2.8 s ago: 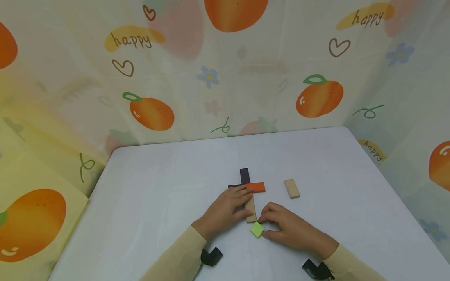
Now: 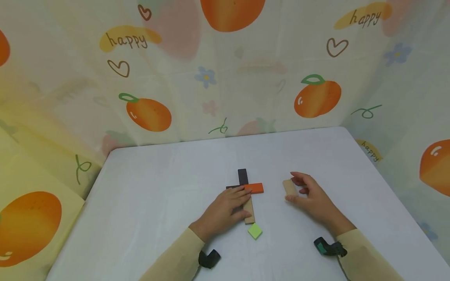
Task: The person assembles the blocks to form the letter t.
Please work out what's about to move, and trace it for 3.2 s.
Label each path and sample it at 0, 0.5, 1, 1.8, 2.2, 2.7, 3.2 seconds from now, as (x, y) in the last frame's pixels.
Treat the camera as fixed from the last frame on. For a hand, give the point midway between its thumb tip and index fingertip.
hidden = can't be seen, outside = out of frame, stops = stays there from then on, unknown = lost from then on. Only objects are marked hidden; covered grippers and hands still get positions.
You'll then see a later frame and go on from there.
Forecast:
short plain wooden block: (290, 189) (290, 189) (291, 190) (286, 196) (280, 208) (276, 224) (274, 230)
right hand: (284, 184) (285, 187) (284, 188) (278, 194) (272, 207) (268, 222) (266, 229)

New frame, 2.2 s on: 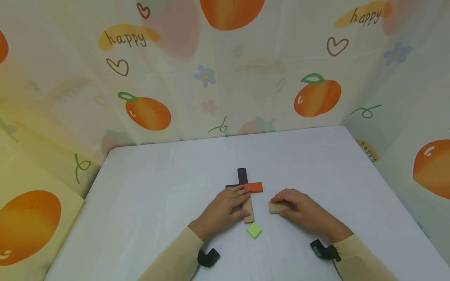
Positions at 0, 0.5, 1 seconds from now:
short plain wooden block: (279, 208) (275, 223) (274, 229)
right hand: (271, 207) (267, 222) (265, 228)

